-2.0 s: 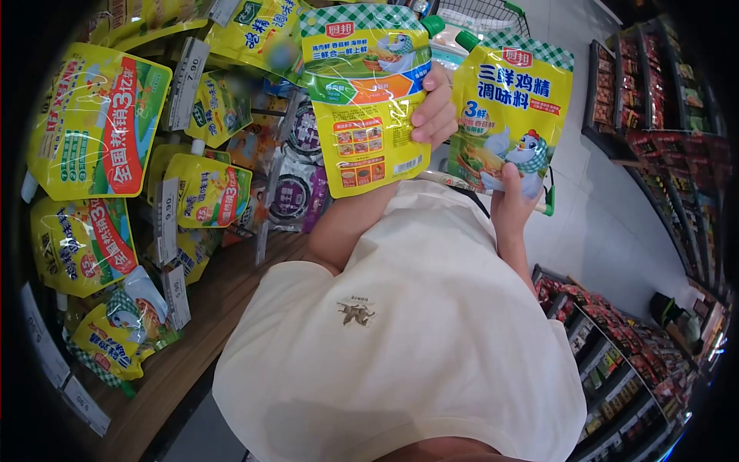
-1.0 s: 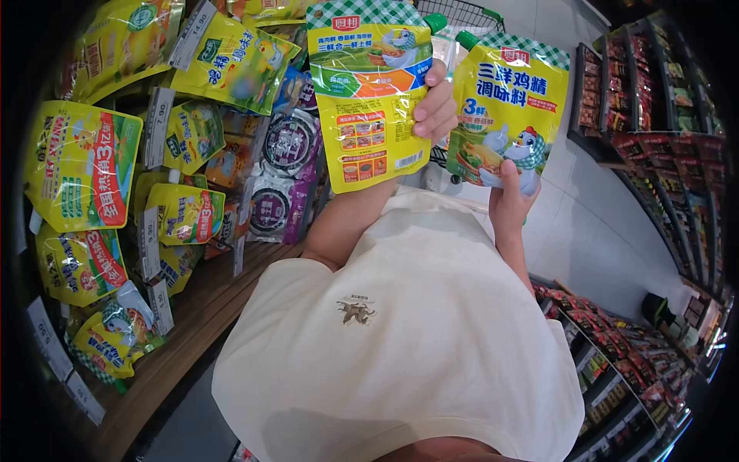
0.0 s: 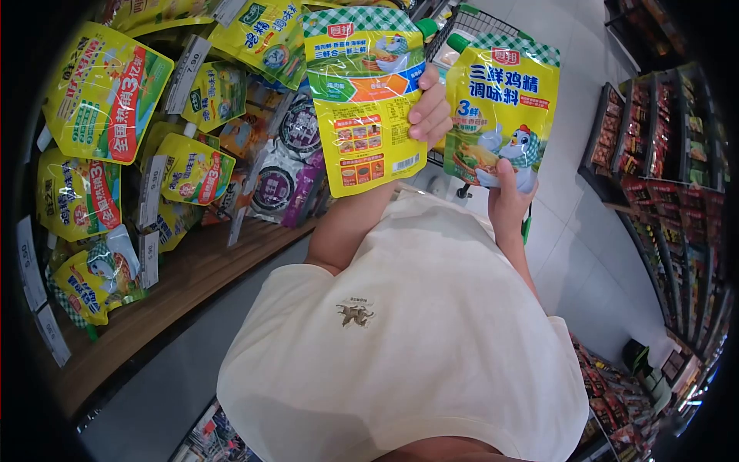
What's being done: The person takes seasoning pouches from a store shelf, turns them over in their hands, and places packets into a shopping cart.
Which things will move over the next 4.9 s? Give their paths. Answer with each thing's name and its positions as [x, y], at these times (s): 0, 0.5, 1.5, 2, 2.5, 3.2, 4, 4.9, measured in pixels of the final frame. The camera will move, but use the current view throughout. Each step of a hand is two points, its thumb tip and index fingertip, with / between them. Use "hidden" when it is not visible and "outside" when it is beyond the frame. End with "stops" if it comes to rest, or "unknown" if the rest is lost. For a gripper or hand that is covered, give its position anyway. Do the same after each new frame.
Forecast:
yellow seasoning pouch with green cap: [366, 100] [374, 97] [375, 92] [375, 89] [379, 86] stops
left hand: [384, 75]/[420, 86] [409, 77]/[427, 89] [401, 70]/[429, 80] [414, 71]/[428, 79] [415, 68]/[432, 77] [405, 66]/[436, 78] stops

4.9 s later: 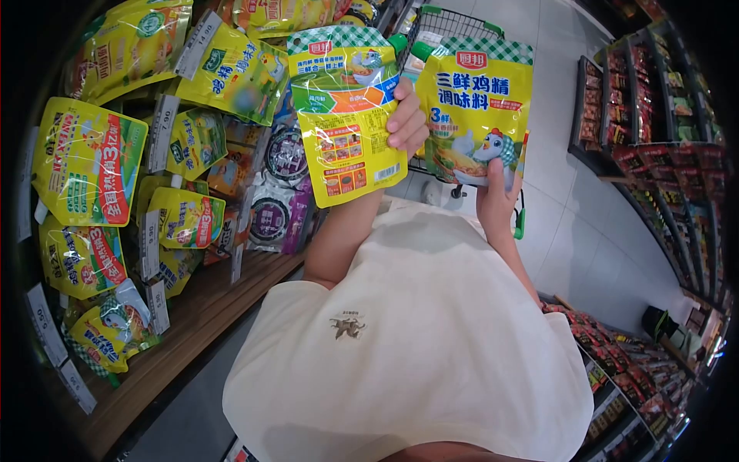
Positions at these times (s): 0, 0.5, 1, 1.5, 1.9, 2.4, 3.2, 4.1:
left hand: [366, 89]/[396, 97] [370, 90]/[400, 96] [389, 92]/[402, 98] [384, 90]/[399, 97] [384, 89]/[394, 97] [388, 90]/[389, 99] [385, 92]/[388, 102] [380, 90]/[389, 100]
right hand: [492, 161]/[492, 143] [496, 159]/[487, 149] [506, 160]/[487, 149] stops

